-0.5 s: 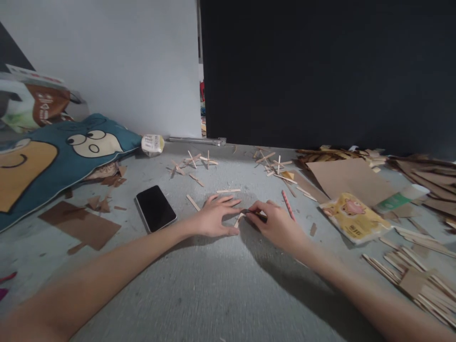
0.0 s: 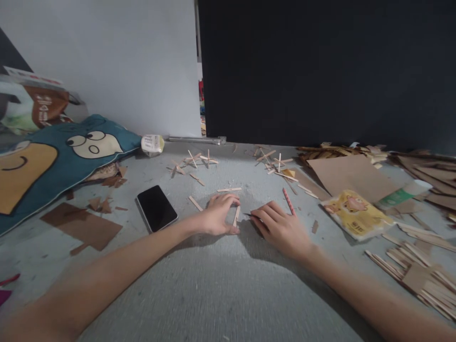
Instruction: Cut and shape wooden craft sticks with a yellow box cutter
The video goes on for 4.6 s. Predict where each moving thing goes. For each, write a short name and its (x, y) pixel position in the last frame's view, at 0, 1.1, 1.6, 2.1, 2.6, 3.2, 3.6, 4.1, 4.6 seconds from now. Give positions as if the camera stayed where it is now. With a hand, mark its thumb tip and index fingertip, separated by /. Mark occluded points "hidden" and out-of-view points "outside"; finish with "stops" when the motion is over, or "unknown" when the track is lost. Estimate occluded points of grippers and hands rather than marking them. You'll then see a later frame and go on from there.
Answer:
left hand: (239, 234)/(243, 206) (241, 226)/(246, 199) (243, 228)/(246, 201) (243, 228)/(247, 201) (246, 231)/(249, 203) (246, 230)/(248, 202) (246, 230)/(248, 201) (247, 237)/(246, 210) (248, 238)/(246, 213)

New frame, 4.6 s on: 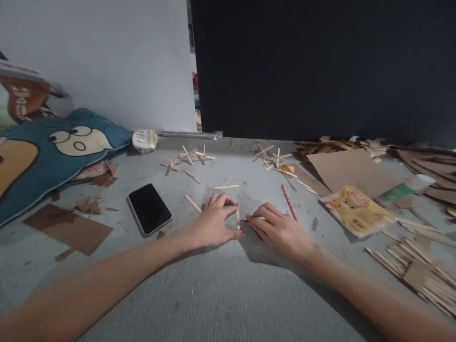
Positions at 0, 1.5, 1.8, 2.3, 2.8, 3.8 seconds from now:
right hand: (253, 223)/(249, 224) (252, 225)/(252, 230) (253, 226)/(252, 233) (254, 225)/(249, 231) (252, 228)/(248, 231) (253, 224)/(251, 226)

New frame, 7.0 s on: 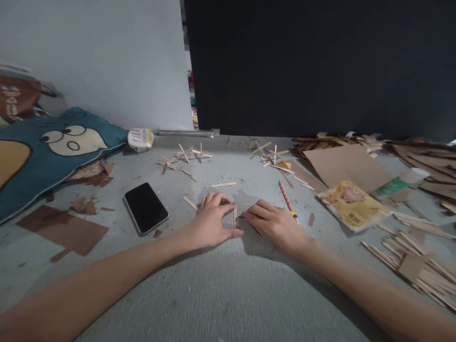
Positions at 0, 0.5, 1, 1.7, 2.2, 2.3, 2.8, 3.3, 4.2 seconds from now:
right hand: (248, 221)/(244, 220) (249, 222)/(243, 221) (249, 222)/(243, 221) (251, 223)/(245, 224) (250, 225)/(248, 229) stops

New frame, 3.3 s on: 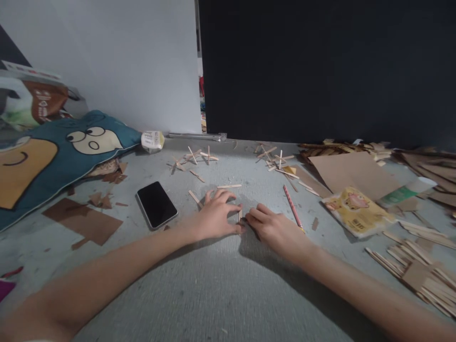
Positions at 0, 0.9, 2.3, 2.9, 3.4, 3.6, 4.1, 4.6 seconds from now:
left hand: (244, 231)/(244, 213) (245, 231)/(244, 212) (243, 232)/(243, 214) (245, 234)/(244, 212) (244, 234)/(244, 211) (243, 233)/(244, 212) (241, 228)/(239, 211) (240, 225)/(238, 204)
right hand: (256, 225)/(252, 229) (255, 223)/(254, 230) (261, 227)/(254, 231) (255, 225)/(248, 225) (255, 226)/(248, 225) (255, 226)/(250, 229) (256, 225)/(251, 230) (255, 220)/(248, 220)

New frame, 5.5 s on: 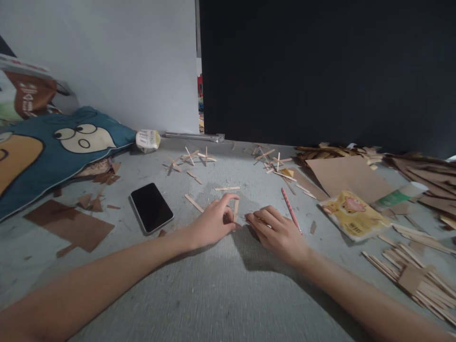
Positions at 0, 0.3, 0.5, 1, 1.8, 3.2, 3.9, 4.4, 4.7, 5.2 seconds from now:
left hand: (237, 226)/(241, 202) (237, 226)/(241, 202) (238, 227)/(244, 203) (237, 227)/(243, 202) (238, 225)/(244, 200) (251, 229)/(246, 206) (253, 228)/(245, 215) (253, 228)/(245, 215) (253, 228)/(244, 215) (244, 229)/(239, 228)

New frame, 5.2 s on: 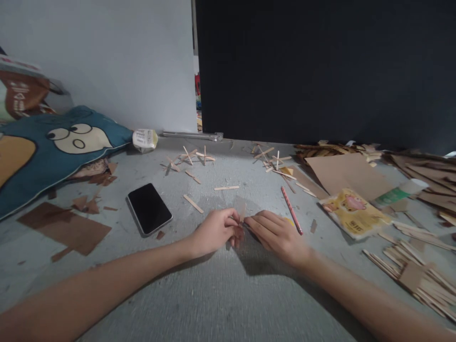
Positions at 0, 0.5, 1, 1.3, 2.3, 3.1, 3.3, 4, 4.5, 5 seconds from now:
left hand: (244, 229)/(239, 228) (248, 227)/(241, 237) (248, 224)/(241, 236) (251, 224)/(240, 238) (250, 222)/(238, 238) (250, 223)/(238, 236) (249, 224)/(238, 236) (245, 223)/(235, 235) (249, 217)/(240, 231) (249, 217)/(242, 231)
right hand: (253, 230)/(240, 223) (254, 227)/(241, 222) (256, 226)/(240, 219) (254, 227)/(240, 220) (252, 227)/(239, 222) (255, 226)/(240, 220) (255, 227)/(239, 220) (255, 229)/(238, 220) (257, 225)/(241, 215) (257, 224)/(241, 214)

